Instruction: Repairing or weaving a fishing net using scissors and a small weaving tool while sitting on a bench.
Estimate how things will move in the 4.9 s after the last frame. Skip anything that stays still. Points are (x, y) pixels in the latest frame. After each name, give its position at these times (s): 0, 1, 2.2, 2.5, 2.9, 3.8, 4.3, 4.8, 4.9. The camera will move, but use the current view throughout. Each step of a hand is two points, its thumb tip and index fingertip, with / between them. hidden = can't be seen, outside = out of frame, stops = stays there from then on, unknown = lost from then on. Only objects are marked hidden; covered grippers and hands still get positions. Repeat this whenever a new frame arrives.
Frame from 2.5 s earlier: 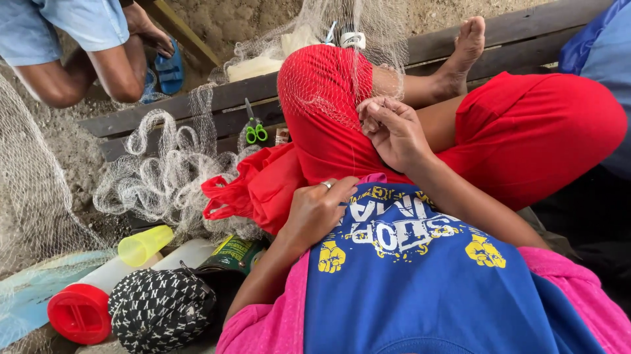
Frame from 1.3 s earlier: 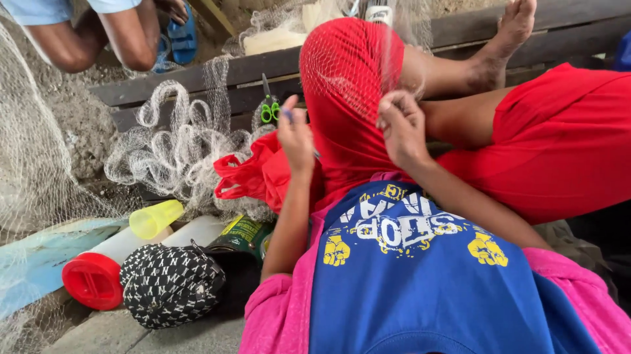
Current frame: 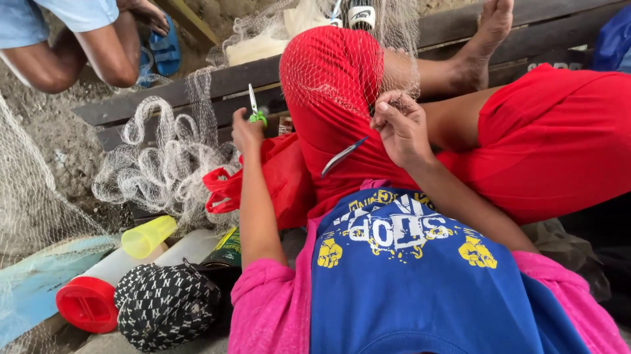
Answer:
green-handled scissors: (255, 111) (370, 154) (365, 141) (367, 144) (367, 143) (356, 134) stops
white mesh fishing net: (357, 65) (370, 68) (377, 66) stops
left hand: (256, 123)/(244, 112) (371, 184)/(381, 161) (356, 170)/(371, 156) (357, 176)/(373, 157) (358, 173)/(372, 156) (343, 146)/(338, 119) (344, 144)/(338, 119) (343, 148)/(341, 122) (343, 150)/(341, 124)
right hand: (378, 103)/(380, 101) (393, 106)/(388, 103) (398, 109)/(389, 112) (401, 109)/(390, 111) (387, 111)/(388, 106) stops

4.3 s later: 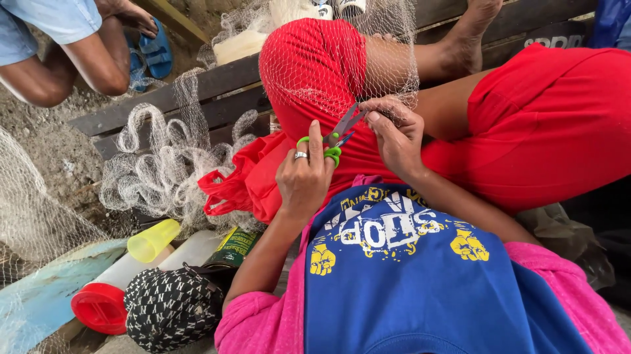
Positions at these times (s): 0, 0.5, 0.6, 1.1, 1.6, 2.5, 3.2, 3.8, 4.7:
green-handled scissors: (333, 137) (335, 137) (336, 138) (333, 141) (331, 147) (320, 147) (327, 142) (320, 145) (225, 106)
left hand: (324, 148)/(315, 124) (324, 152)/(319, 126) (325, 153)/(320, 127) (323, 158)/(317, 132) (319, 159)/(314, 134) (311, 155)/(302, 132) (316, 150)/(310, 128) (312, 150)/(307, 128) (248, 120)/(245, 119)
right hand: (368, 112)/(365, 103) (369, 112)/(365, 106) (369, 111)/(365, 106) (371, 107)/(376, 96) (377, 113)/(372, 105) (368, 118)/(363, 108) (363, 124)/(360, 112) (364, 118)/(359, 108) (394, 92)/(387, 93)

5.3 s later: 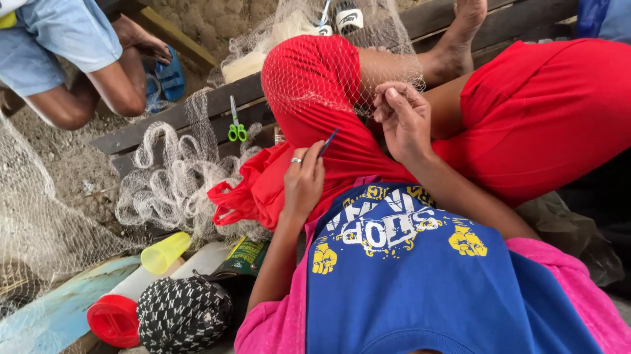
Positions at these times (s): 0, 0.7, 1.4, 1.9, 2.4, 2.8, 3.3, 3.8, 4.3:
blue netting needle: (321, 150) (490, 178) (579, 217) (557, 207) (612, 179) outside (513, 106) (415, 126) (424, 124)
white mesh fishing net: (350, 65) (349, 69) (368, 54) (367, 53) (375, 57) stops
left hand: (320, 158)/(324, 142) (462, 189)/(510, 165) (525, 200)/(592, 200) (518, 209)/(572, 198) outside outside (502, 142)/(530, 117) (395, 132)/(401, 120) (401, 133)/(403, 118)
right hand: (388, 90)/(381, 88) (395, 107)/(392, 108) (416, 110)/(420, 109) (431, 92)/(430, 85) (417, 125)/(432, 105) (413, 127)/(429, 110) (442, 96)/(438, 101) (431, 99)/(426, 101) (432, 97)/(427, 102)

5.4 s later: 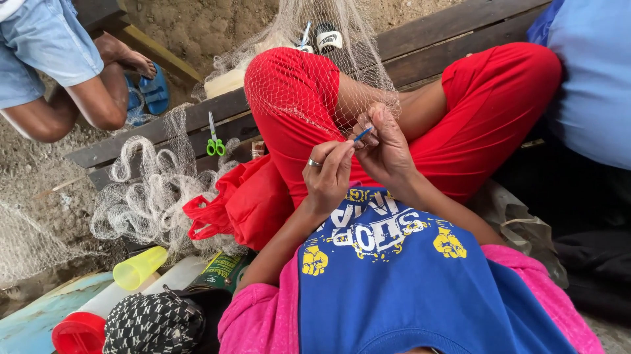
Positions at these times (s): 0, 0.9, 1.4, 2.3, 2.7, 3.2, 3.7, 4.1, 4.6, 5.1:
blue netting needle: (350, 145) (361, 132) (294, 80) (123, 53) (88, 44) (93, 40) (86, 60) (79, 48) (344, 126) (340, 122)
white mesh fishing net: (330, 79) (330, 77) (347, 72) (333, 81) (333, 81) (333, 82) (333, 83) (335, 80) (354, 75) (355, 76)
left hand: (351, 150)/(353, 140) (362, 139)/(363, 124) (275, 74)/(288, 68) (26, 9)/(77, 34) (10, 11)/(26, 23) outside/(44, 30) (10, 24)/(31, 57) (77, 43)/(101, 48) (333, 130)/(349, 121) (331, 126)/(347, 116)
right hand: (376, 112)/(371, 115) (369, 114)/(366, 116) (367, 110)/(371, 114) (373, 112)/(374, 114) (376, 113)/(374, 115) (358, 137)/(370, 125) (357, 134)/(369, 119) (372, 116)/(375, 116) (379, 111)/(378, 110) (379, 111)/(377, 110)

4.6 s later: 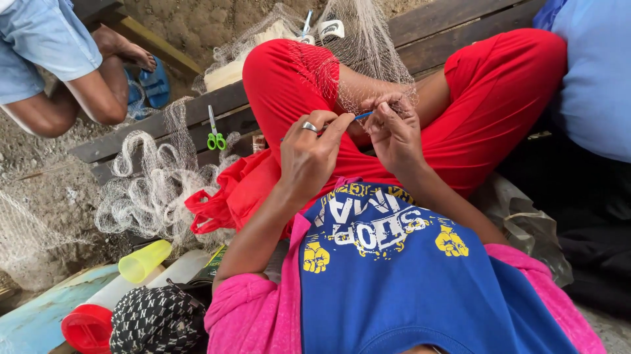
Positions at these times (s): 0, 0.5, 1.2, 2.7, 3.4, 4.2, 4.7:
blue netting needle: (345, 122) (341, 119) (326, 117) (339, 132) (158, 134) (196, 196) hidden
white mesh fishing net: (355, 69) (356, 69) (359, 70) (365, 70) (365, 69) (366, 67) (370, 61)
left hand: (334, 126)/(350, 117) (331, 122)/(348, 112) (332, 116)/(347, 118) (340, 132)/(327, 105) (124, 142)/(137, 121) (181, 199)/(195, 191) (296, 209)/(312, 194)
right hand: (381, 105)/(380, 104) (381, 106)/(379, 105) (376, 114)/(373, 113) (381, 104)/(381, 103) (379, 106)/(381, 107) (385, 96)/(383, 97) (386, 85)/(384, 86)

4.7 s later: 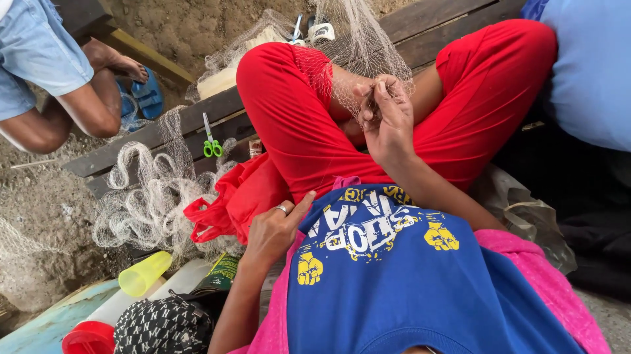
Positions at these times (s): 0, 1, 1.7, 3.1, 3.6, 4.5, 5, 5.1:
green-handled scissors: (210, 138) (210, 138) (210, 138) (204, 137) (210, 140) (351, 177) (346, 122) (344, 118)
white mesh fishing net: (363, 61) (362, 63) (358, 54) (360, 54) (353, 53) (367, 46) (372, 46) (372, 45)
left hand: (297, 212)/(313, 196) (309, 209)/(322, 197) (316, 163)/(320, 152) (209, 133)/(205, 131) (215, 153)/(204, 146) (347, 189)/(350, 168) (350, 127)/(340, 108) (348, 122)/(340, 103)
right hand: (380, 84)/(378, 85) (365, 102)/(381, 89) (379, 77)/(374, 78) (377, 75)/(371, 75) (374, 74)/(368, 79) (385, 74)/(381, 76) stops

